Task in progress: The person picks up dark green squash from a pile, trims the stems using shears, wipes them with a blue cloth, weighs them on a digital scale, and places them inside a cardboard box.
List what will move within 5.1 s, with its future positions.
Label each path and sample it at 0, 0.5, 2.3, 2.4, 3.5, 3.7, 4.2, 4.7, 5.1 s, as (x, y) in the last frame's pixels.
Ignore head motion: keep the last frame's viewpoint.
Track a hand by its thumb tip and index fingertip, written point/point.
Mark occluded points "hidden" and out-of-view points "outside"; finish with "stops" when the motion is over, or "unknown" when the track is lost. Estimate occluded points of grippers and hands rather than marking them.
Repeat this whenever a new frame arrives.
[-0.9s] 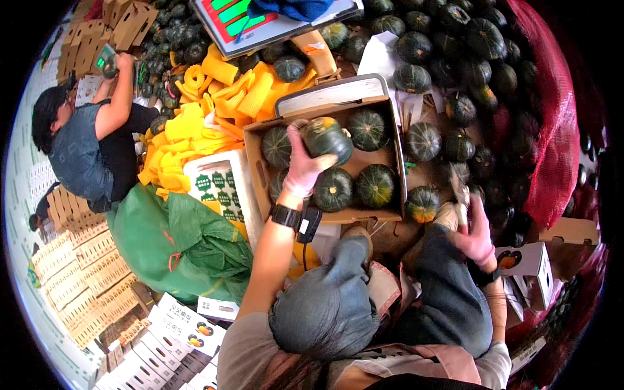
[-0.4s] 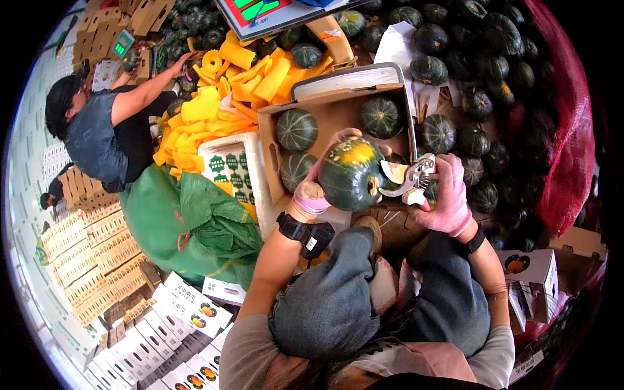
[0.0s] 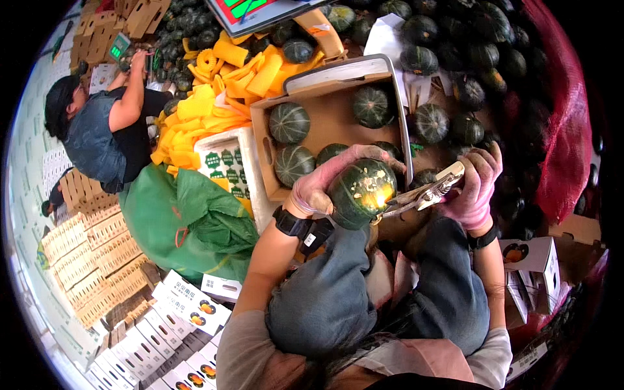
dark green squash with yellow patch: (362, 192) (380, 168) (333, 113) stops
pink-handled pruning shears: (432, 190) (443, 166) (498, 142) stops
yellow foam net sleeve: hidden hidden hidden hidden (249, 219) (256, 207) (265, 221) (252, 225) (301, 210)
dark green squash with orange spot: (331, 155) (331, 155) (331, 155) (331, 155) (331, 155) (331, 155) (331, 155) (327, 166) (329, 172)
left hand: (326, 209)/(386, 148) (330, 151)/(391, 145) (206, 215)/(190, 189) (213, 203)/(198, 178) (242, 219)/(251, 214) (265, 215)/(255, 217) (246, 217)/(260, 204) (243, 217)/(247, 202) (297, 184)/(302, 170)
right hand: (435, 183)/(460, 152) (460, 176)/(471, 135) unknown

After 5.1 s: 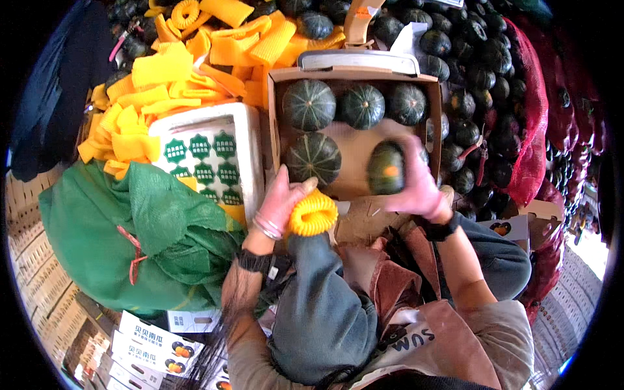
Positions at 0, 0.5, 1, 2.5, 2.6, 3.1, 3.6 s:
yellow foam net sleeve: (313, 214) (279, 245) (276, 255) (368, 152) (367, 155) (367, 156) (368, 131)
dark green squash with orange spot: (387, 168) (301, 159) (304, 152) stops
striped gray-green squash: (308, 104) (308, 104) (308, 104) (369, 161) (369, 163) (370, 161) (369, 155)
left hand: (312, 182)/(305, 165) (259, 227)/(260, 196) (257, 258)/(255, 212) (346, 140)/(338, 134) (343, 135)/(335, 132) (344, 144)/(338, 122) (366, 188)/(364, 120)
right hand: (379, 192)/(387, 133) (298, 183)/(302, 138) (290, 260)/(287, 236) (393, 145)/(392, 138) (395, 138)/(395, 133) (402, 149)/(404, 135) (405, 163)/(395, 130)

